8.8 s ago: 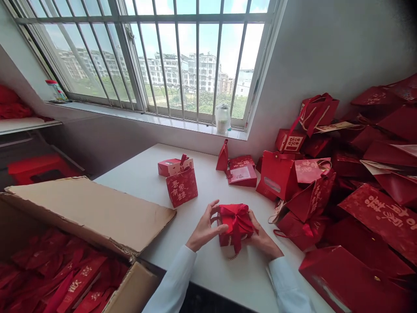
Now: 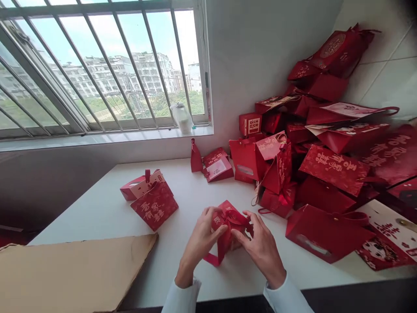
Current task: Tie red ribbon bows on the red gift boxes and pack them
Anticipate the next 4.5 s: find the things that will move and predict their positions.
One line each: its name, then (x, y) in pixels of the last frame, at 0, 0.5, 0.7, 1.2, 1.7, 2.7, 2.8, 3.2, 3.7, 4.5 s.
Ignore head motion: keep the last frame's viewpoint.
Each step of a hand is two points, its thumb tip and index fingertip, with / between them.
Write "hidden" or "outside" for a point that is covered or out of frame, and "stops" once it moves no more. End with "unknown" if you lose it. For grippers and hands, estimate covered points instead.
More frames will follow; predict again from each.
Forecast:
small red gift box with ribbon bow: (231, 226) (225, 226) (227, 226) (231, 232) (231, 232) (217, 210) (219, 211) (217, 209) (218, 209) (218, 214)
left hand: (225, 224)/(226, 214) (221, 227)/(214, 225) (222, 229)/(218, 236) (216, 221)/(214, 221) (217, 223)/(219, 230) (186, 207)/(190, 211) (180, 209)/(184, 212) (201, 205)/(202, 204) (208, 204)/(198, 213) (209, 217)/(199, 223)
right hand: (235, 227)/(241, 213) (241, 224)/(235, 213) (241, 221)/(237, 223) (243, 210)/(246, 222) (241, 204)/(247, 216) (235, 204)/(239, 217) (236, 207)/(241, 218) (229, 208)/(238, 221) (224, 204)/(230, 215) (228, 204)/(234, 213)

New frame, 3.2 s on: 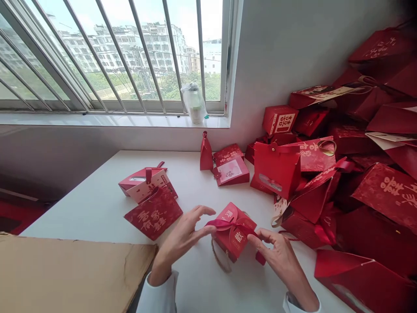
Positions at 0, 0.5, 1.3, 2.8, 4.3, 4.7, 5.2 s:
small red gift box with ribbon bow: (233, 231) (234, 232) (235, 241) (233, 247) stops
left hand: (213, 226)/(214, 221) (222, 225)/(209, 235) (224, 245)/(210, 250) (240, 233)/(242, 237) (241, 244)/(244, 246) (241, 240)/(247, 239) (240, 241)/(236, 240)
right hand: (250, 234)/(258, 249) (244, 228)/(250, 241) (248, 227)/(256, 241) (245, 229)/(253, 240) (245, 228)/(253, 240) (246, 228)/(251, 240) (254, 215)/(249, 218)

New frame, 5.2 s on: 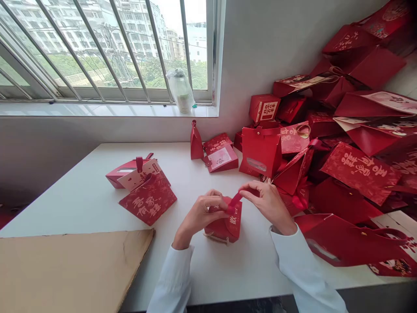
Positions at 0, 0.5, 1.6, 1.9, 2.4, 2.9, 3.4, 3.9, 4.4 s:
left hand: (231, 213)/(227, 214) (222, 211)/(225, 200) (225, 209)/(223, 204) (224, 207)/(222, 199) (224, 208)/(221, 198) (213, 201)/(214, 196) (221, 205)/(221, 195) stops
right hand: (242, 191)/(238, 195) (219, 213)/(211, 216) (230, 211)/(224, 210) (231, 210)/(222, 206) (230, 210)/(227, 213) (229, 209)/(227, 213) (227, 207)/(230, 215) (228, 207)/(229, 210) (236, 202)/(235, 205)

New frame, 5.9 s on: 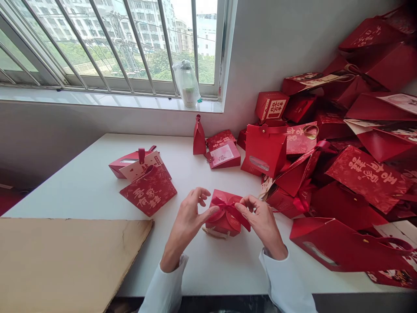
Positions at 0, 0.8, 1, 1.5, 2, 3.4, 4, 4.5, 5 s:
left hand: (218, 204)/(213, 199) (212, 219)/(221, 220) (212, 217)/(223, 211) (211, 212)/(221, 212) (230, 203)/(230, 204) (216, 195)/(219, 186) (232, 202)/(233, 204) (232, 203)/(230, 196) (231, 205)/(233, 208)
right hand: (237, 202)/(241, 210) (238, 197)/(239, 192) (234, 198)/(236, 194) (238, 199)/(238, 193) (238, 200)/(238, 194) (238, 200)/(240, 204) (239, 200)/(240, 203) stops

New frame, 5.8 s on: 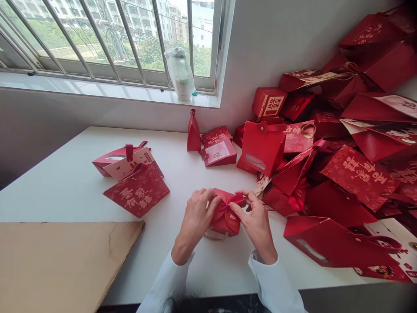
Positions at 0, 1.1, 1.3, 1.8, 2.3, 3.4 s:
left hand: (219, 196)/(215, 208) (220, 199)/(223, 196) (221, 198)/(224, 195) (216, 195)/(222, 197) (211, 195)/(219, 196) (210, 196)/(217, 198)
right hand: (232, 202)/(235, 195) (234, 203)/(239, 192) (234, 203)/(238, 193) (235, 203)/(237, 192) (235, 204)/(238, 193) (240, 200)/(244, 193)

